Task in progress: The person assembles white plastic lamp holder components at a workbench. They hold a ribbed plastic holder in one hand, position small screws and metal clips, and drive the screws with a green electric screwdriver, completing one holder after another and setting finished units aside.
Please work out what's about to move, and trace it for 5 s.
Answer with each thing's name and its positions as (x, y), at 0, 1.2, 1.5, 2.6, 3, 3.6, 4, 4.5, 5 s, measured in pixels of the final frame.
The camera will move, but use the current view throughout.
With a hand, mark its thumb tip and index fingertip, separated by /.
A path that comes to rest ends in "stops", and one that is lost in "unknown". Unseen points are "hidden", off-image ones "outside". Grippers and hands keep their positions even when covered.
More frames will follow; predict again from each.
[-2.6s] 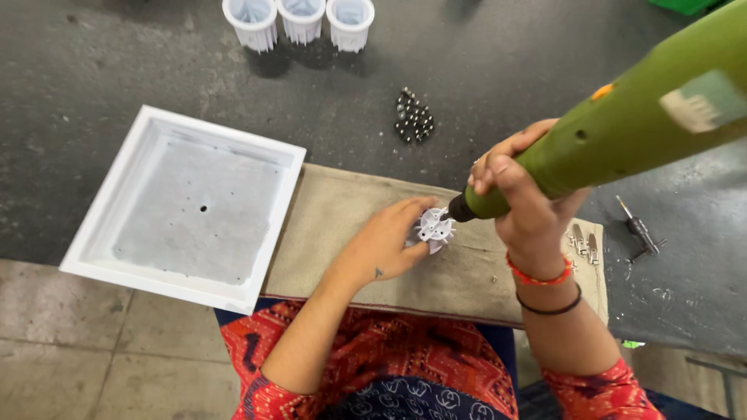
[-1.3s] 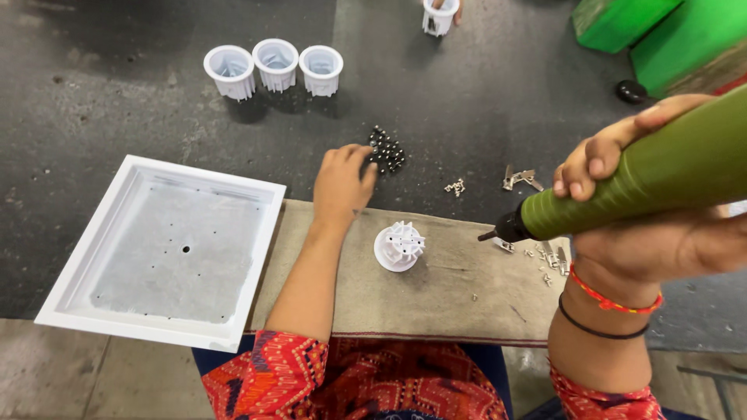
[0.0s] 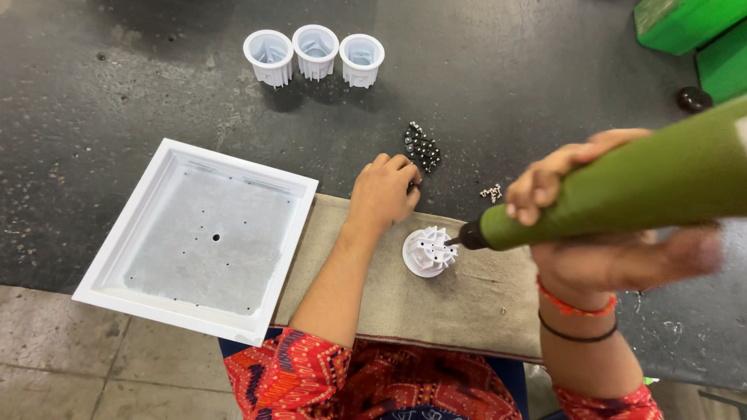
green electric screwdriver: (636, 184) (646, 227) (640, 229) (603, 214) (605, 206) (602, 220) (588, 230) (580, 231) (573, 226)
left hand: (413, 187)/(414, 180) (437, 253)/(440, 239) (438, 254)/(439, 242) (435, 254)/(439, 247) (436, 254)/(439, 243) (451, 278)/(439, 228) (450, 278)/(444, 240) (452, 279)/(438, 229) (454, 282)/(432, 221)
right hand: (732, 249)/(582, 180) outside/(632, 206) (744, 299)/(621, 210) (719, 295)/(594, 199) (718, 268)/(586, 189) (714, 300)/(624, 189) (706, 297)/(608, 202) (685, 279)/(602, 208) (672, 262)/(595, 196)

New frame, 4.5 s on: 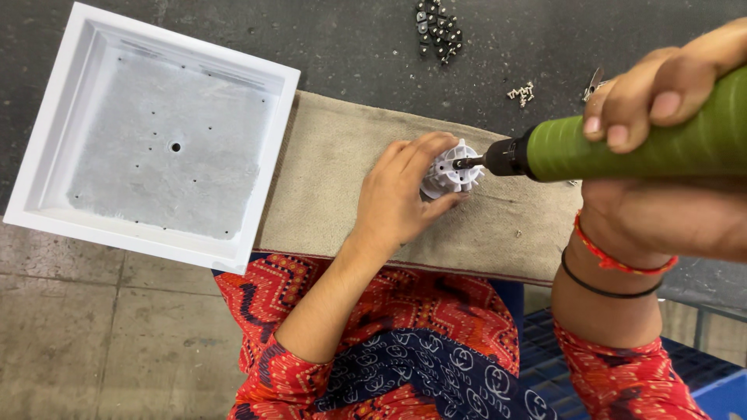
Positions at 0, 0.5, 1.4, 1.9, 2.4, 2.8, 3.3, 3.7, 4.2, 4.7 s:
green electric screwdriver: (659, 138) (651, 130) outside outside outside outside outside stops
metal spring clip: hidden hidden hidden hidden hidden hidden hidden (553, 89) (448, 172) (445, 174)
left hand: (461, 198)/(450, 138) (463, 202)/(443, 129) (442, 208)/(456, 146) (442, 208)/(446, 159) (440, 206)/(443, 154) (456, 197)/(434, 129) (443, 193)/(427, 126) (454, 193)/(426, 124) (453, 202)/(437, 129) (450, 205)/(443, 130)
right hand: outside/(689, 106) outside/(683, 87) outside (677, 170)/(694, 116) (614, 133)/(648, 90) (560, 145)/(607, 61) (590, 76)/(596, 71) (551, 102)/(557, 89) (455, 192)/(461, 170) (449, 194)/(457, 173)

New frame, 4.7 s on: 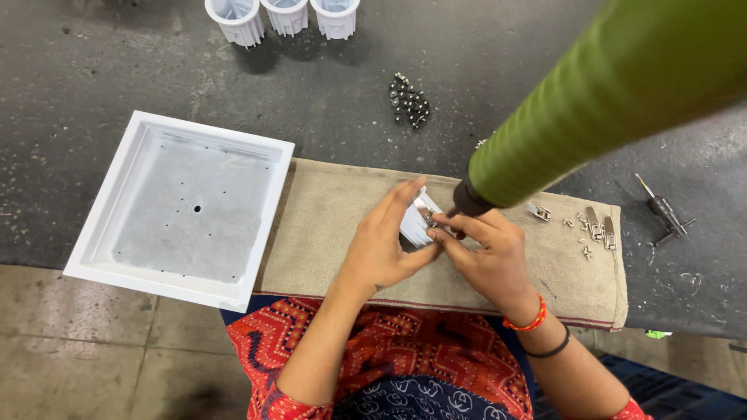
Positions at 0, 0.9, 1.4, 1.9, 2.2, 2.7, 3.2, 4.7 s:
green electric screwdriver: (607, 87) (607, 87) (607, 87) (607, 87) (607, 87) (631, 149) (614, 192) (606, 196)
white ribbed plastic holder: (419, 219) (424, 220) (422, 223) (428, 220) (430, 219) (435, 219) stops
left hand: (436, 244)/(420, 178) (438, 230)/(428, 184) (440, 237)/(430, 183) (444, 237)/(434, 183) (444, 238)/(434, 184) (453, 231)/(438, 180) stops
right hand: (435, 234)/(439, 215) (500, 138)/(491, 128) (441, 228)/(437, 216) (458, 233)/(436, 218) (468, 231)/(447, 219) (613, 100)/(614, 76) (566, 185)/(576, 173) (558, 184)/(571, 172)

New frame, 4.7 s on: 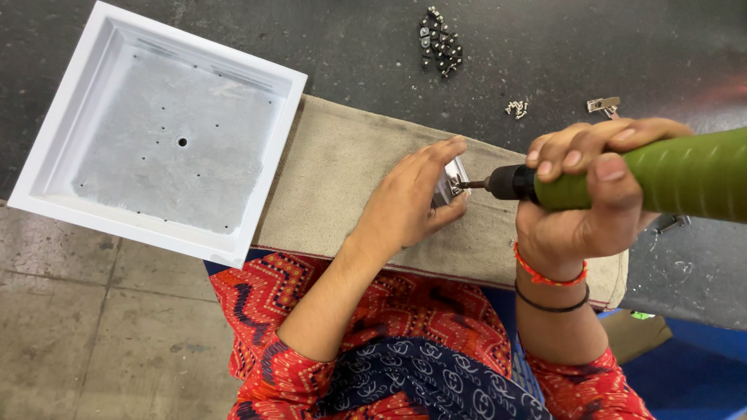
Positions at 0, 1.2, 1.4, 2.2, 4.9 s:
green electric screwdriver: (665, 177) (651, 164) (652, 166) outside (729, 67)
white ribbed plastic holder: (452, 183) (458, 190) (460, 189) (436, 196) (418, 181)
left hand: (464, 200)/(460, 141) (473, 205)/(464, 149) (470, 207)/(463, 152) (451, 214)/(442, 149) unknown
right hand: (612, 158)/(624, 147) (575, 163)/(604, 147) (573, 170)/(601, 151) (612, 148)/(622, 128) (597, 160)/(586, 153)

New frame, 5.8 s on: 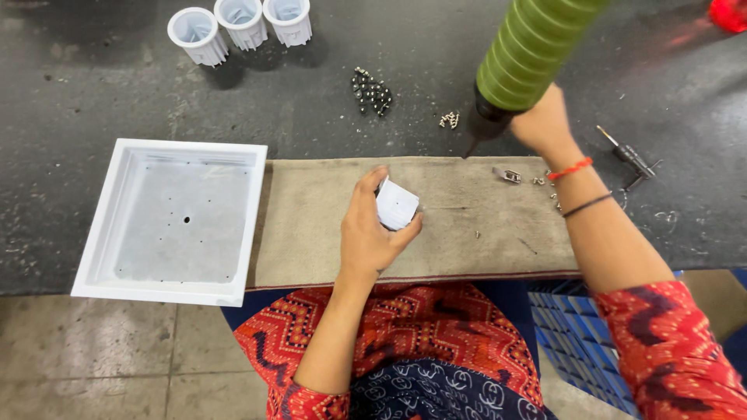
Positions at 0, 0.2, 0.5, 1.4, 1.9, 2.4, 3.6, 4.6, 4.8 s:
metal spring clip: (528, 94) (528, 94) (528, 94) (528, 94) (523, 100) (446, 201) (395, 201) stops
right hand: (484, 98)/(481, 83) (452, 112)/(451, 101) (447, 110)/(451, 100) (498, 115)/(499, 105) (512, 105)/(517, 92) (457, 208)/(459, 197) (407, 224)/(412, 207) (508, 129)/(503, 115) (511, 131)/(506, 120)

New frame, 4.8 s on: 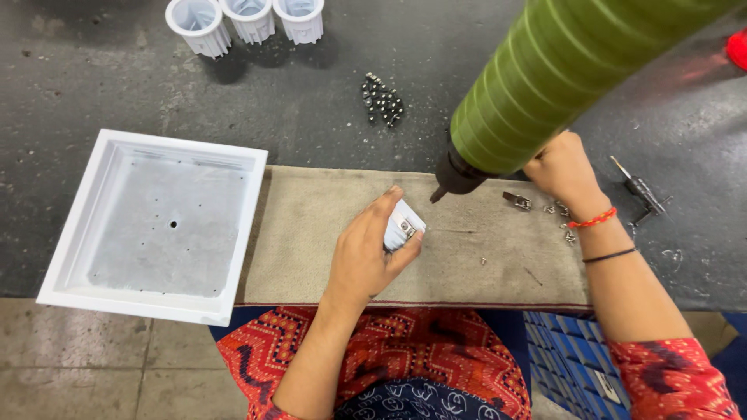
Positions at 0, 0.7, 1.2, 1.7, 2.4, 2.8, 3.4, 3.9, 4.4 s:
green electric screwdriver: (566, 70) (566, 70) (566, 70) (566, 70) (589, 173) (585, 183) (605, 211) (589, 212) (645, 61)
white ribbed plastic holder: (403, 226) (402, 226) (407, 224) (413, 222) (416, 221) (418, 223) (426, 231) (425, 237) (408, 223)
metal spring clip: (406, 228) (411, 223) (409, 218) (414, 221) (416, 221) (417, 223) (424, 231) (421, 236) (411, 223)
left hand: (418, 235)/(397, 191) (422, 239)/(402, 188) (428, 238)/(404, 187) (430, 229)/(405, 186) (434, 227)/(407, 186) (436, 233)/(407, 187) (442, 243)/(413, 195) (445, 244)/(414, 200) (429, 239)/(396, 186)
right hand: (519, 149)/(515, 138) (422, 230)/(414, 218) (443, 239)/(414, 224) (540, 169)/(529, 156) (561, 158)/(575, 149) (558, 165)/(572, 152) (570, 205)/(593, 179) (536, 206)/(563, 174) (482, 179)/(492, 150)

